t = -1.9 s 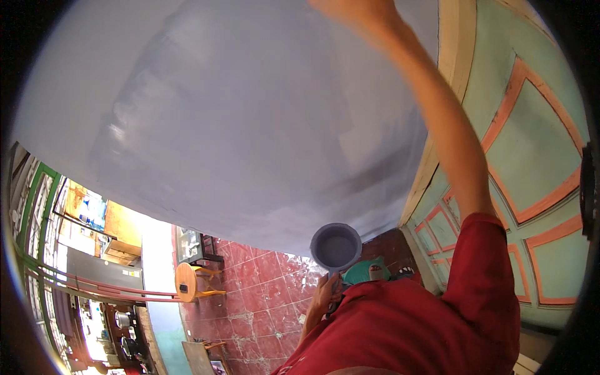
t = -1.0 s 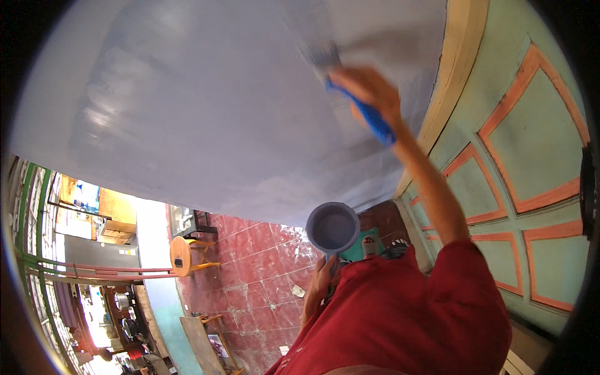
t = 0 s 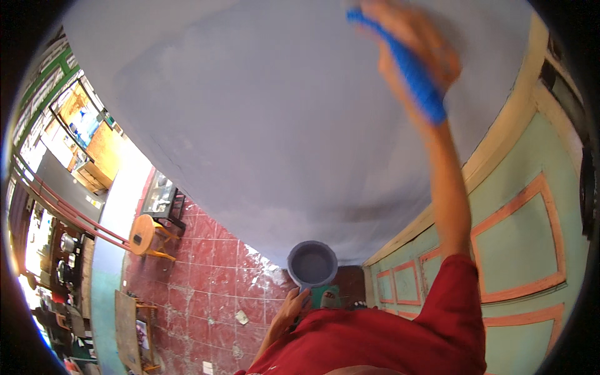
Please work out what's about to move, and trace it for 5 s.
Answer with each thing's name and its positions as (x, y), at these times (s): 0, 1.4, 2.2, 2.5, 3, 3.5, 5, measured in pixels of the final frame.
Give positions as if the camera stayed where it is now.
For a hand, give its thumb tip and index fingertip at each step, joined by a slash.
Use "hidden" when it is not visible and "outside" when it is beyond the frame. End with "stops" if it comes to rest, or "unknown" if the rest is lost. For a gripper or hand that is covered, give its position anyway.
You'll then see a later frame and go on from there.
blue-handled paintbrush: (380, 33) outside (312, 164) (308, 232) (309, 257) (312, 262) (448, 98)
gray plastic paint dipper with handle: (312, 265) (295, 271) (289, 266) (288, 266) (294, 271) (299, 273) (295, 266)
left hand: (306, 289)/(309, 295) (287, 292)/(290, 298) (283, 291)/(288, 299) (283, 293)/(288, 297) (290, 297)/(292, 306) (295, 300)/(296, 308) (285, 288)/(285, 296)
right hand: (375, 36)/(371, 19) outside (295, 160)/(297, 153) (297, 238)/(298, 231) (300, 262)/(305, 258) (306, 266)/(311, 261) (444, 87)/(440, 74)

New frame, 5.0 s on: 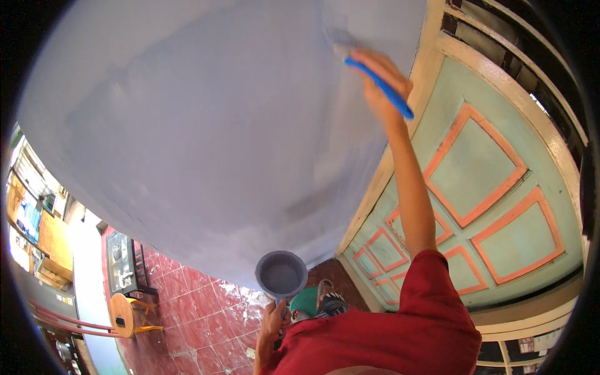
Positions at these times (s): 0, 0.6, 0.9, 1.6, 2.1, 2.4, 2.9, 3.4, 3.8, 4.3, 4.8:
blue-handled paintbrush: (367, 71) (377, 3) (366, 22) (337, 142) (366, 40) (340, 166) (354, 119) (348, 233) (316, 271) (305, 277) (325, 252)
gray plastic paint dipper with handle: (281, 276) (280, 277) (287, 276) (288, 279) (279, 283) (281, 285) (282, 279) (291, 282) (297, 288) (299, 288) (297, 282)
left hand: (282, 300)/(287, 307) (282, 301)/(285, 307) (286, 300)/(291, 306) (289, 304)/(293, 309) (282, 307)/(288, 312) (283, 308)/(289, 313) (284, 304)/(288, 310) (293, 309)/(297, 316) (300, 313)/(302, 322) (303, 313)/(307, 319) (299, 306)/(303, 313)
right hand: (361, 63)/(357, 54) (355, 4)/outside (357, 25)/(353, 15) (344, 140)/(331, 130) (357, 41)/(348, 32) (342, 169)/(333, 156) (353, 117)/(346, 105) (340, 232)/(340, 224) (307, 277)/(309, 271) (300, 283)/(302, 276) (317, 255)/(318, 253)

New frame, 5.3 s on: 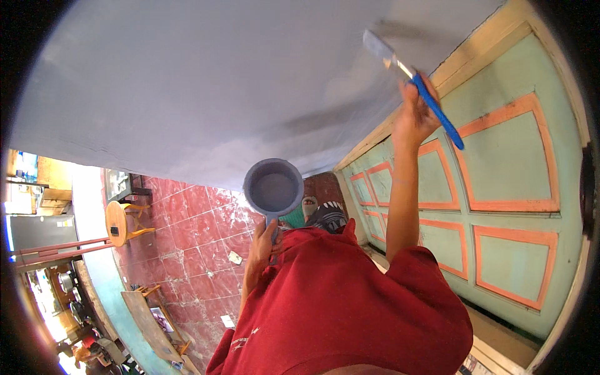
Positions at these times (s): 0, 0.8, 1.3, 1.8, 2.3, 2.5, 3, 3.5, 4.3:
blue-handled paintbrush: (415, 81) (367, 88) (348, 111) (322, 145) (315, 145) (329, 132) (371, 59) outside hidden
gray plastic paint dipper with handle: (274, 188) (271, 190) (269, 187) (272, 189) (270, 189) (268, 188) (271, 176) (273, 180) (275, 180)
left hand: (273, 218)/(278, 225) (275, 217)/(282, 222) (272, 216)/(279, 220) (274, 216)/(280, 221) (274, 215)/(281, 220) (272, 213)/(278, 217) (275, 203)/(282, 207) (277, 204)/(282, 210) (280, 206)/(285, 212)
right hand: (408, 85)/(413, 75) (361, 85)/(362, 71) (344, 110)/(341, 96) (324, 147)/(316, 138) (320, 146)/(309, 137) (332, 133)/(323, 122) (373, 58)/(363, 39) outside unknown

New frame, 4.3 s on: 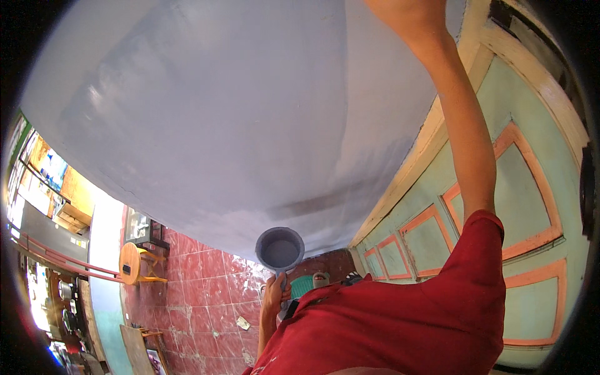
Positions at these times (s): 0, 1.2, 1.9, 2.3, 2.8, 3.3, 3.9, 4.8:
blue-handled paintbrush: hidden (339, 203) (338, 206) (340, 160) (324, 211) (338, 188) (346, 225) (317, 238)
gray plastic paint dipper with handle: (279, 249) (282, 260) (284, 259) (283, 253) (279, 262) (276, 257) (290, 248) (312, 255)
left hand: (282, 273)/(286, 278) (283, 283)/(288, 288) (284, 282)/(289, 287) (283, 277)/(288, 282) (282, 285)/(287, 290) (278, 279)/(284, 285) (289, 273)/(294, 279) (311, 281)/(312, 291)
right hand: outside (341, 201)/(336, 192) (342, 206)/(337, 197) (340, 157)/(330, 146) (326, 213)/(320, 203) (337, 191)/(333, 179) (344, 225)/(343, 216) (311, 243)/(314, 238)

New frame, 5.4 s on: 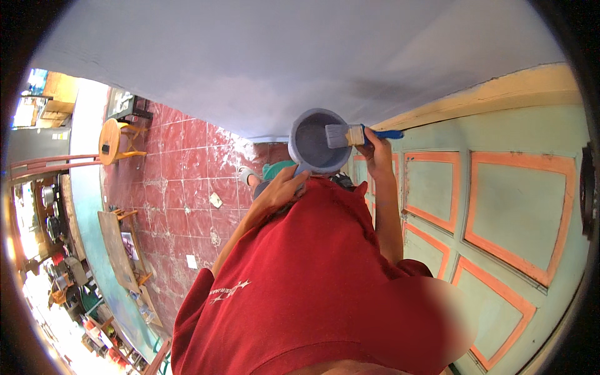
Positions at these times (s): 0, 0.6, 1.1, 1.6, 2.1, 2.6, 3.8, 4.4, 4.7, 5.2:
blue-handled paintbrush: (364, 135) (512, 81) hidden (514, 36) (419, 80) hidden hidden hidden hidden hidden
gray plastic paint dipper with handle: (321, 142) (316, 137) (309, 133) (296, 133) (291, 139) (290, 136) (294, 140) (293, 139) stops
left hand: (307, 169)/(303, 183) (303, 170)/(300, 175) (296, 159)/(297, 167) (285, 160)/(286, 166) (281, 164)/(283, 171) (282, 162)/(283, 169) (284, 167)/(287, 174) (286, 168)/(287, 175) (287, 166)/(286, 172) (286, 163)/(287, 169)
right hand: (366, 129)/(362, 129) (504, 82)/(514, 79) unknown

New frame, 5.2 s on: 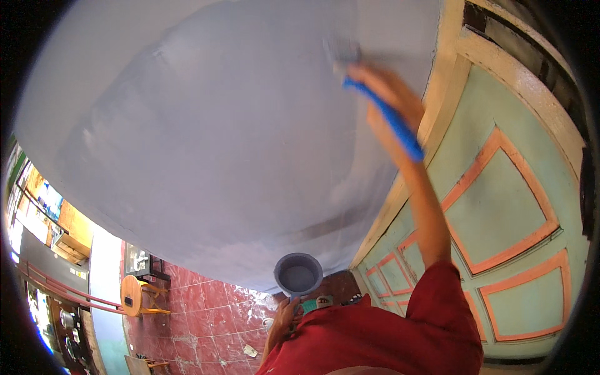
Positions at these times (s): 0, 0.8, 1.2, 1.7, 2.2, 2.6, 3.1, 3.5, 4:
blue-handled paintbrush: (364, 90) (364, 168) (371, 148) (346, 223) (348, 216) (355, 242) (316, 264) (324, 257) (346, 245)
gray plastic paint dipper with handle: (298, 276) (297, 276) (295, 277) (298, 277) (296, 277) (302, 275) (311, 276) (310, 274) (313, 268)
left hand: (297, 299)/(300, 303) (297, 299)/(300, 304) (294, 299)/(299, 304) (296, 300)/(299, 304) (296, 301)/(299, 305) (302, 300)/(306, 307) (311, 300)/(314, 308) (310, 298)/(312, 307) (310, 291)/(312, 300)
right hand: (367, 93)/(354, 76) (364, 162)/(354, 152) (368, 146)/(362, 134) (351, 220)/(342, 211) (352, 213)/(345, 204) (342, 245)/(341, 238) (313, 270)/(315, 265) (314, 265)/(319, 261) (337, 249)/(339, 245)

